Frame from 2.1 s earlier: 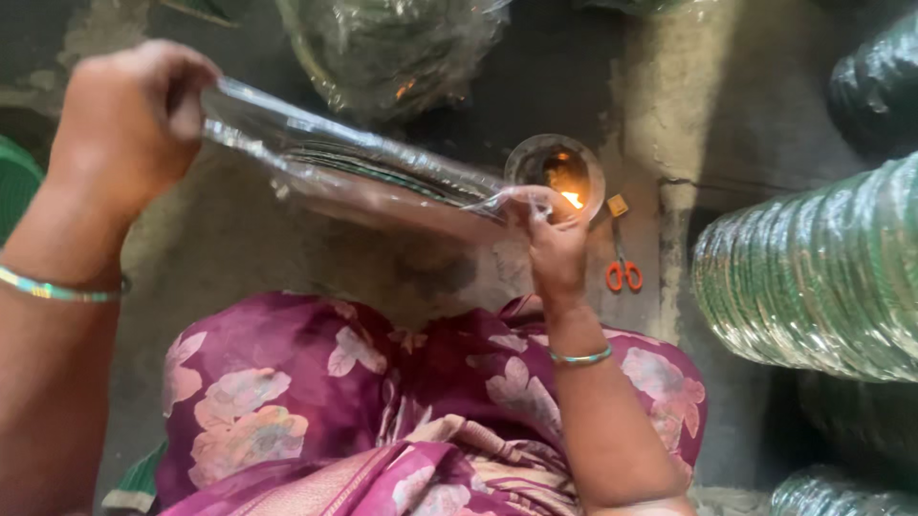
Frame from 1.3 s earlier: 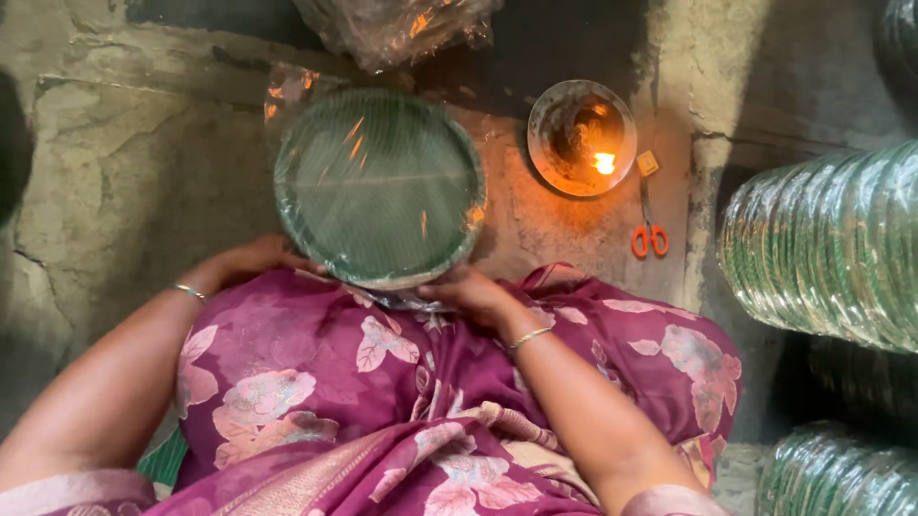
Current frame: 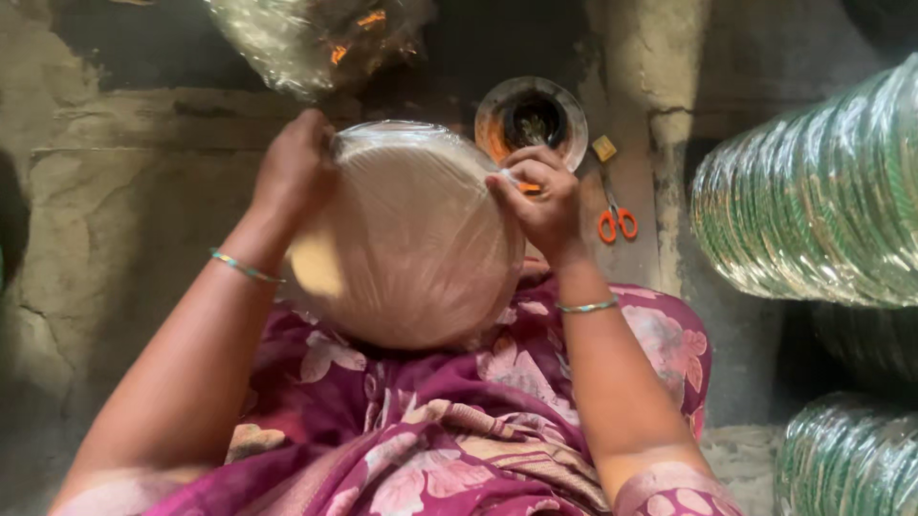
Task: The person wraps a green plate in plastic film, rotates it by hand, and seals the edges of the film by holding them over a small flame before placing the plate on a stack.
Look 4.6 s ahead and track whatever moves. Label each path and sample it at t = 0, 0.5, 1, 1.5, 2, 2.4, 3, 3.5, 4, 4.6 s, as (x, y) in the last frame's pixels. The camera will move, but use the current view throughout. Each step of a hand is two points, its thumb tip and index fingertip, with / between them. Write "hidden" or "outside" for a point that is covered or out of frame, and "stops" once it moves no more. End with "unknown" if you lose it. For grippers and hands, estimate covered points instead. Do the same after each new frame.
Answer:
green plate pack in plastic film: (406, 236) (437, 221) (424, 246) (424, 232) (437, 231) (397, 215) (382, 188) (415, 257) (392, 204) (455, 223)
left hand: (321, 136)/(321, 134) (385, 132)/(383, 132) (343, 166)/(346, 158) (267, 141)/(298, 158) (372, 231)/(349, 212) (333, 206)/(301, 159) (300, 256)/(276, 204) (184, 236)/(192, 227) (269, 128)/(272, 126) (369, 163)/(364, 172)
right hand: (496, 180)/(506, 179) (527, 154)/(547, 153) (445, 187)/(425, 181) (443, 144)/(442, 137) (529, 157)/(530, 164) (485, 194)/(490, 176) (464, 265)/(467, 264) (650, 244)/(639, 233) (526, 169)/(513, 168) (542, 155)/(555, 151)

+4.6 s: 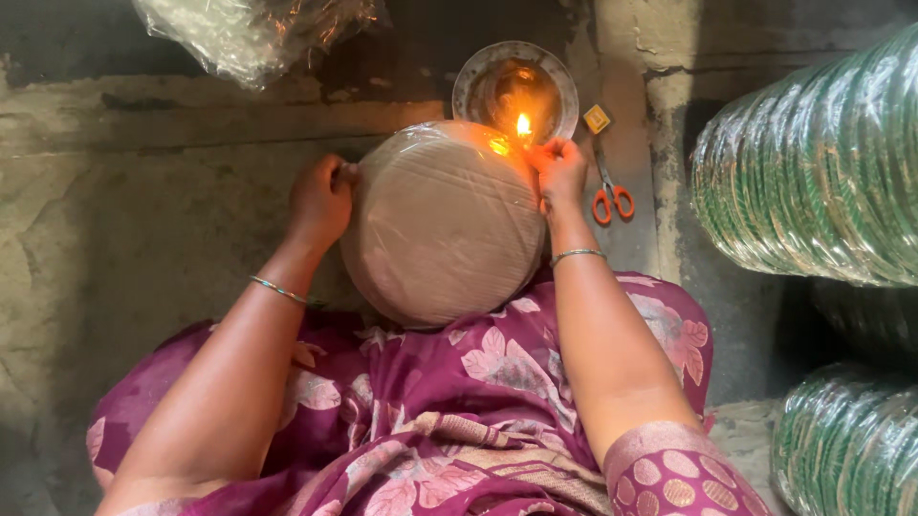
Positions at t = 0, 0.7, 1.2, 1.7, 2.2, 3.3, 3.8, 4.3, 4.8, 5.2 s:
green plate pack in plastic film: (443, 224) (401, 263) (450, 221) (388, 207) outside hidden hidden hidden hidden hidden
green plate pack in plastic film: hidden hidden hidden hidden hidden outside outside (315, 215) (362, 177) (358, 182)
left hand: (352, 167)/(347, 176) (401, 192)/(398, 178) (369, 243)/(351, 211) (338, 169)/(279, 111) (376, 244)/(352, 178) outside outside outside (233, 271)/(237, 291) (309, 270)/(312, 268)
right hand: (529, 151)/(542, 147) (407, 203)/(397, 188) (529, 144)/(526, 145) (478, 164)/(465, 148) outside (510, 266)/(505, 259) (488, 252)/(485, 238) (480, 121)/(457, 117) (448, 240)/(457, 224) (408, 268)/(413, 268)

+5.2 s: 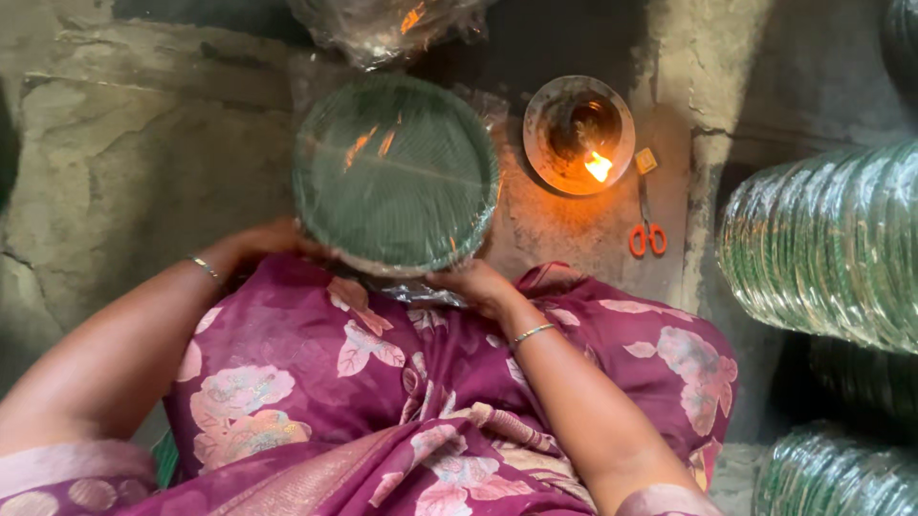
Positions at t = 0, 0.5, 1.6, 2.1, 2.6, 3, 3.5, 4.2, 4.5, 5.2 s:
green plate pack in plastic film: (396, 175) (405, 186) (455, 218) (445, 217) (494, 257) (488, 238) (454, 218) (410, 229) (405, 227) (516, 37)
left hand: (336, 254)/(336, 252) (314, 225)/(304, 222) (419, 120)/(417, 112) (390, 102)/(396, 97) (368, 128)/(379, 141) (403, 211)/(386, 207) (383, 201)/(352, 178) (348, 223)/(332, 174) (348, 227)/(348, 214) (354, 64)/(340, 54)
right hand: (433, 269)/(435, 269) (519, 242)/(519, 229) (543, 180)/(544, 173) (533, 191)/(541, 172) (393, 186)/(394, 159) (571, 162)/(562, 164) (549, 167)/(549, 170) (473, 255)/(478, 234) (460, 321)/(464, 320) (567, 171)/(559, 174)

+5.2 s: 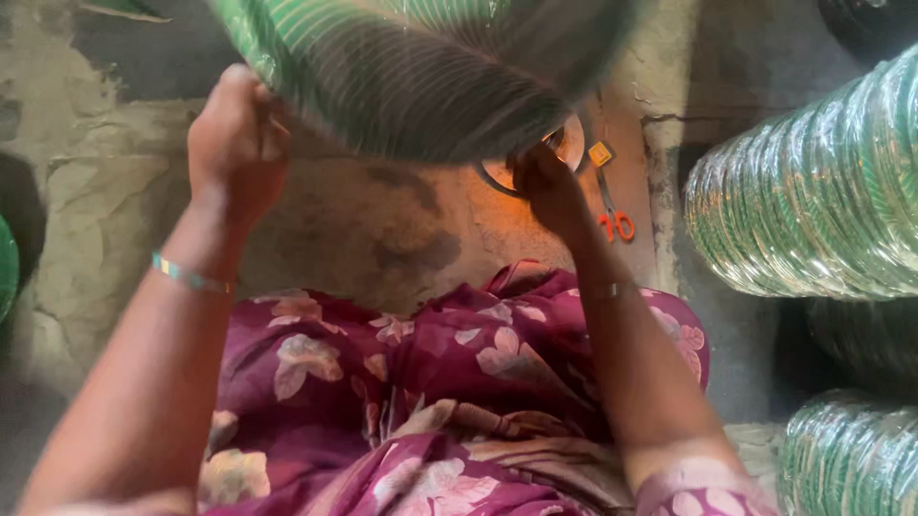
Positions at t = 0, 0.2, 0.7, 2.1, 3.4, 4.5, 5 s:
green plate pack in plastic film: (427, 50) (402, 191) (444, 235) (444, 228) outside hidden hidden
green plate pack in plastic film: hidden hidden hidden hidden outside (300, 188) (358, 167)
left hand: (287, 101)/(272, 95) (275, 132)/(279, 129) (356, 181)/(355, 183) (379, 230)/(360, 210) (290, 86)/(154, 9) outside (201, 269)/(226, 260)
right hand: (517, 165)/(511, 169) (535, 177)/(525, 180) (520, 168)/(531, 160) (529, 162)/(525, 164) (801, 176)/(836, 154) (483, 168)/(469, 142) (472, 260)/(483, 252)

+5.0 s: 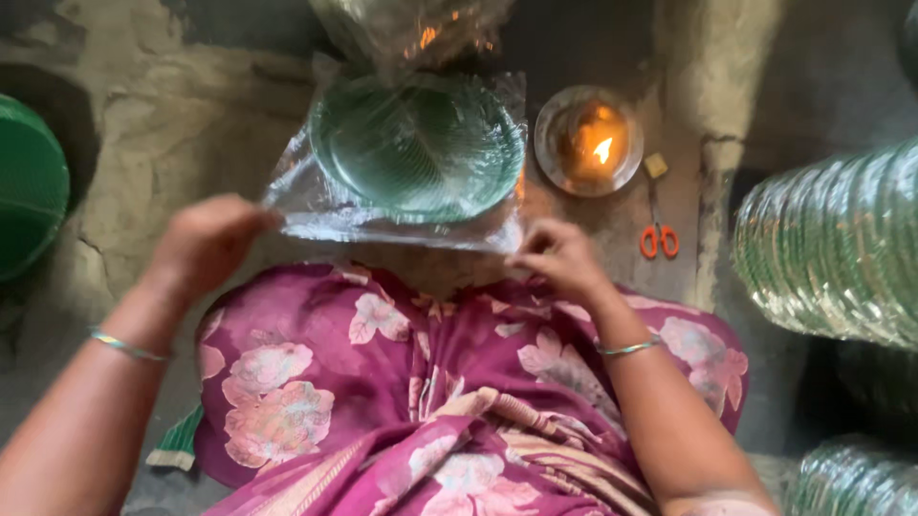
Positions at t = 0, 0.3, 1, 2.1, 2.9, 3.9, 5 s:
green plate pack in plastic film: (416, 148) (421, 175) (426, 164) (454, 214) (466, 228) (479, 229) (410, 221)
left hand: (246, 224)/(272, 219) (288, 257)/(278, 262) (360, 207)/(365, 212) (413, 119)/(410, 115) (417, 130)/(428, 123) (418, 226)/(394, 209) (335, 238)/(329, 187)
right hand: (512, 260)/(524, 253) (489, 278)/(509, 264) (511, 214)/(504, 223) (548, 171)/(553, 172) (514, 194)/(501, 190) (574, 172)/(572, 175) (479, 279)/(482, 271)

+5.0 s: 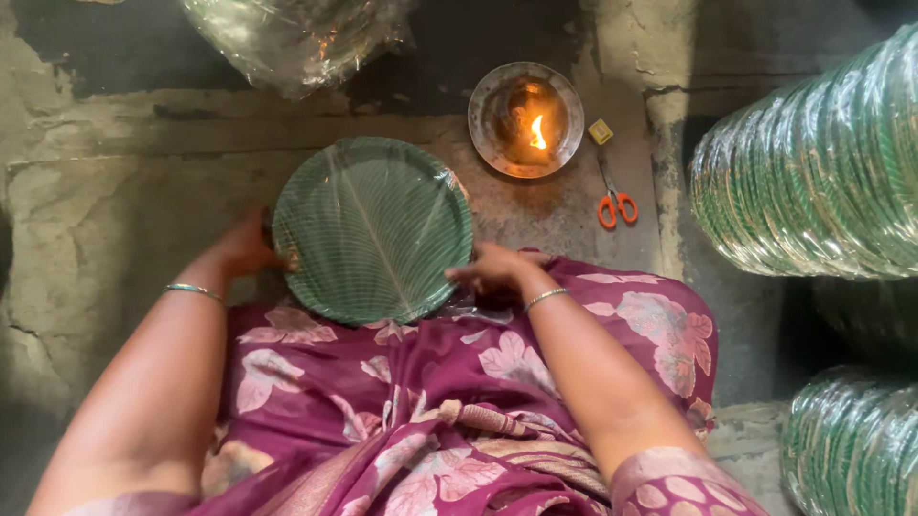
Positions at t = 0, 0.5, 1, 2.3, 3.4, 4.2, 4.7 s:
green plate pack in plastic film: (373, 231) (382, 281) (385, 137) (395, 238) (397, 200) outside outside
left hand: (298, 264)/(283, 212) (263, 240)/(239, 197) (221, 95)/(225, 99) (320, 148)/(321, 148) (328, 163)/(300, 123) (357, 340)/(338, 297) (369, 361)/(362, 321)
right hand: (454, 277)/(457, 268) (607, 293)/(600, 276) (532, 155)/(513, 152) (439, 199)/(429, 199) (508, 176)/(495, 156) outside outside

